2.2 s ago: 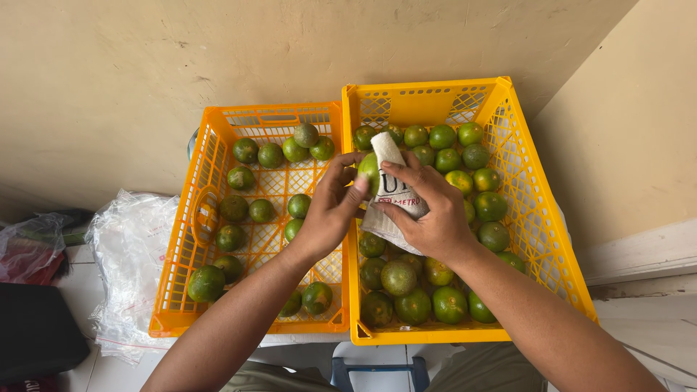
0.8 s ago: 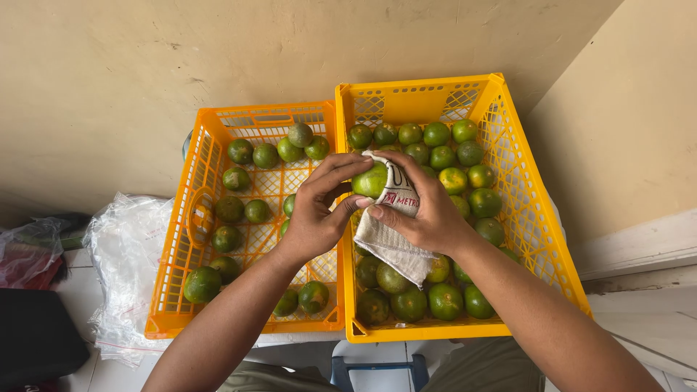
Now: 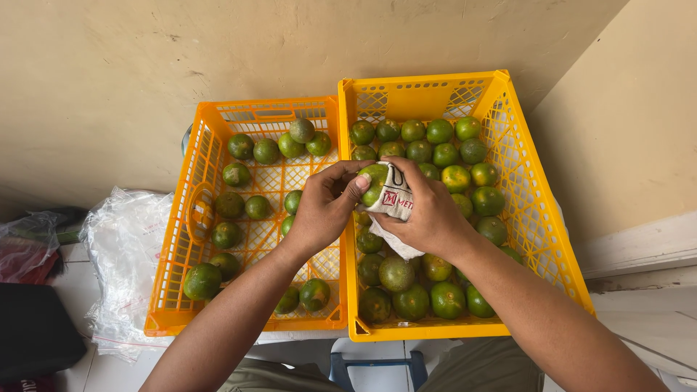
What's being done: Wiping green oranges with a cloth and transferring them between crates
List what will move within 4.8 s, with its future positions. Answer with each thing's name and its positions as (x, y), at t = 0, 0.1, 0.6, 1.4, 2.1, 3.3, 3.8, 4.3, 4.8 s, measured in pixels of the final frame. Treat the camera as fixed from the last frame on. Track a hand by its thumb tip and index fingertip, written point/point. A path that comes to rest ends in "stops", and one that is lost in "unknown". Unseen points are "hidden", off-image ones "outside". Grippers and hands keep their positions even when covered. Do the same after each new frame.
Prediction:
white printed cloth: (396, 203) (396, 203) (383, 201) (386, 199) (403, 200) (388, 205) (399, 205) (382, 208) (400, 201)
green orange: (374, 184) (373, 185) (365, 196) (367, 195) (379, 182) (366, 201) (375, 187) (362, 205) (376, 184)
left hand: (372, 174)/(379, 163) (373, 173)/(380, 166) (361, 165)/(363, 201) (362, 171)/(357, 201) (372, 190)/(382, 157) (361, 168)/(358, 211) (380, 198)/(374, 170) (359, 167)/(353, 217) (371, 189)/(375, 166)
right hand: (378, 213)/(382, 157) (381, 213)/(384, 156) (380, 209)/(370, 164) (379, 205)/(372, 159) (376, 210)/(384, 157) (375, 220)/(372, 170) (378, 217)/(378, 167) (373, 221)/(365, 174) (374, 214)/(379, 162)

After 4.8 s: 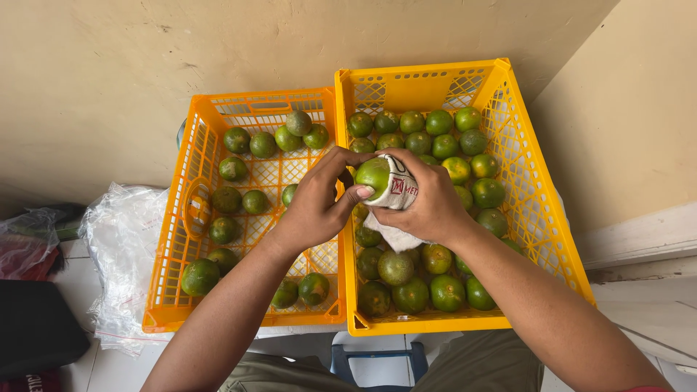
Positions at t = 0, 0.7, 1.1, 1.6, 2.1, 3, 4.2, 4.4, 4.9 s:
white printed cloth: (399, 195) (378, 205) (393, 187) (379, 176) (374, 163) (389, 186) (371, 190) (378, 189) (373, 185)
green orange: (374, 177) (360, 202) (366, 185) (364, 167) (360, 168) (379, 173) (344, 150) (353, 158) (345, 150)
left hand: (368, 182)/(373, 158) (356, 165)/(344, 214) (359, 174)/(362, 145) (350, 170)/(348, 145) (364, 183)/(365, 163) (375, 193)/(365, 166) (330, 163)/(337, 136) (334, 166)/(345, 138) (326, 160)/(341, 137)
right hand: (372, 208)/(377, 155) (372, 216)/(360, 166) (366, 206)/(390, 162) (378, 196)/(378, 131) (384, 188)/(367, 142) (410, 180)/(390, 130) (381, 193)/(369, 147) (390, 185)/(379, 138) (376, 191)/(362, 149)

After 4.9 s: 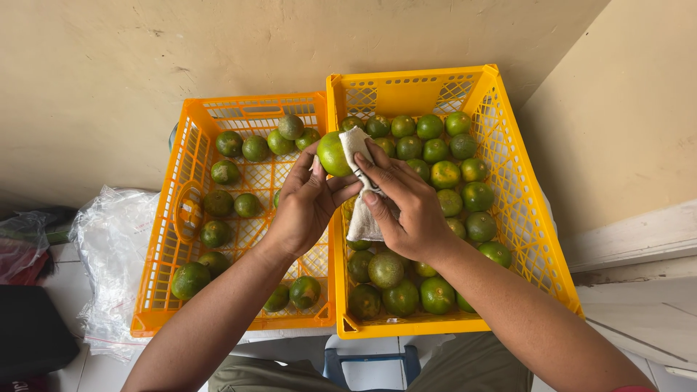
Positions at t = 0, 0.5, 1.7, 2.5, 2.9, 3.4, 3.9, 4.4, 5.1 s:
white printed cloth: (363, 187) (366, 195) (382, 202) (371, 186) (375, 212) (372, 212) (371, 210) (367, 182) (364, 210)
green orange: (337, 154) (341, 161) (363, 178) (350, 169) (362, 171) (365, 172) (363, 175) (354, 181) (361, 173)
left hand: (318, 163)/(334, 140) (319, 166)/(341, 138) (351, 182)/(361, 148) (348, 178)/(344, 144) (361, 190)/(353, 144) (358, 182)/(363, 151) (353, 179)/(358, 150) (339, 171)/(350, 160) (356, 183)/(359, 147)
right hand: (366, 193)/(353, 153) (367, 186)/(361, 143) (392, 174)/(377, 151) (356, 196)/(360, 149) (369, 185)/(368, 142) (367, 186)/(372, 145) (364, 185)/(365, 152) (357, 199)/(347, 165) (371, 191)/(367, 147)

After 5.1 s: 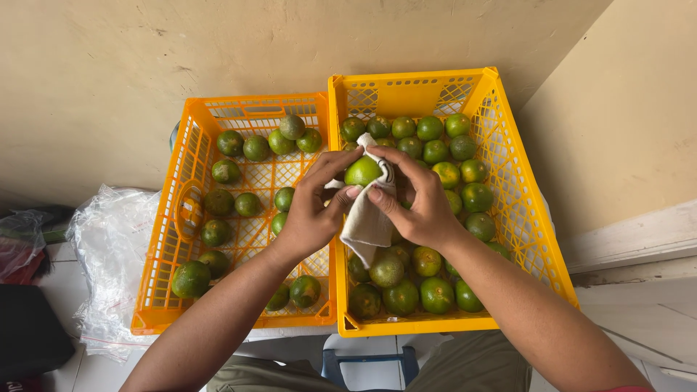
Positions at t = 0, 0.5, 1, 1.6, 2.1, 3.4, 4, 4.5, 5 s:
white printed cloth: (367, 210) (366, 213) (369, 181) (369, 161) (385, 151) (345, 144) (330, 150) stops
green orange: (364, 173) (364, 171) (354, 166) (353, 173) (327, 150) (315, 146) (366, 177) (427, 234) (424, 275)
brownish-green orange: (387, 269) (387, 269) (387, 269) (387, 269) (387, 269) (387, 269) (387, 269) (387, 269) (382, 283)
left hand: (359, 184)/(362, 148) (354, 178)/(364, 150) (343, 172)/(355, 136) (365, 186)/(352, 147) (341, 164)/(312, 139) (329, 155)/(299, 131) (371, 198)/(350, 160) (403, 247)/(402, 221) (392, 281)/(391, 278)
right hand: (373, 191)/(371, 148) (374, 182)/(373, 156) (370, 185)/(365, 157) (364, 191)/(368, 145) (414, 162)/(420, 128) (356, 207)/(331, 179) (366, 179)/(359, 162) (420, 236)/(424, 213) (416, 279)/(413, 256)

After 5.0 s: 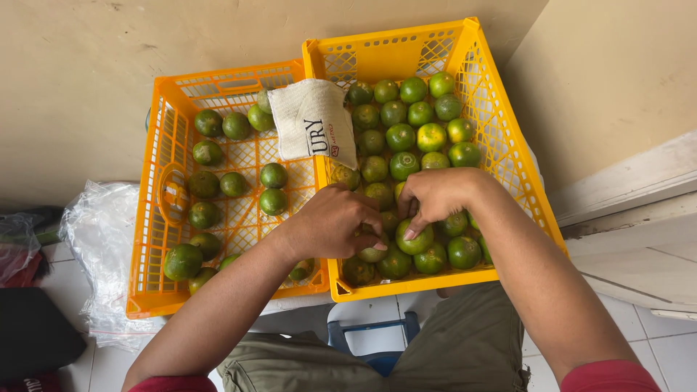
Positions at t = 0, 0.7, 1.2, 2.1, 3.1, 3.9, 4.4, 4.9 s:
white printed cloth: (313, 122) (313, 122) (313, 122) (313, 122) (353, 114) (381, 124) (381, 114) (373, 132)
green orange: (273, 201) (273, 201) (273, 201) (273, 201) (271, 176) (349, 118) (350, 124) (350, 124)
left hand: (381, 243)/(380, 240) (388, 255)/(380, 230) (396, 234)/(391, 211) (257, 203)/(253, 182) (290, 188)/(270, 171) (349, 115)/(350, 103) (349, 124)/(345, 103) (343, 123)/(347, 112)
right hand: (406, 240)/(403, 218) (407, 241)/(401, 218) (383, 215)/(376, 186) (273, 189)/(262, 182) (355, 96)/(366, 110) (370, 137)/(376, 89) (395, 92)/(396, 80) (395, 118)/(381, 99)

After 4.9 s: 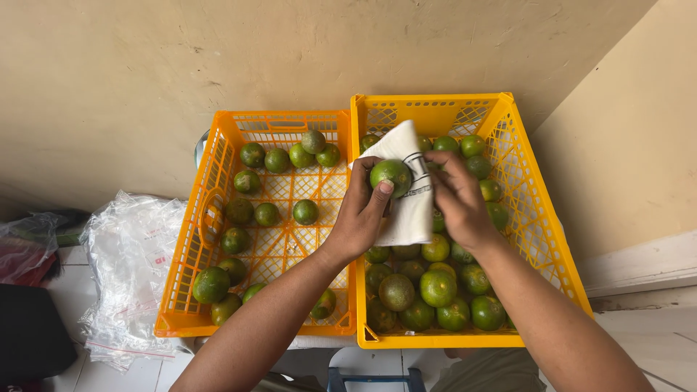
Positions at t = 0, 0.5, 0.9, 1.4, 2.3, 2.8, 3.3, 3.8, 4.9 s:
white printed cloth: (407, 187) (402, 200) (406, 202) (405, 202) (406, 210) (409, 210) (410, 211) (411, 216) (402, 212)
left hand: (384, 178)/(387, 167) (390, 183)/(385, 168) (395, 189)/(395, 159) (383, 178)/(389, 154) (388, 178)/(392, 159) (396, 188)/(398, 152) (398, 184)/(397, 151) (394, 187)/(397, 154) (370, 172)/(376, 159)
right hand: (432, 179)/(420, 160) (408, 194)/(403, 165) (414, 191)/(400, 161) (406, 192)/(399, 165) (413, 192)/(406, 163) (420, 183)/(404, 159) (422, 184)/(416, 151) (430, 182)/(418, 154) (405, 191)/(402, 159)

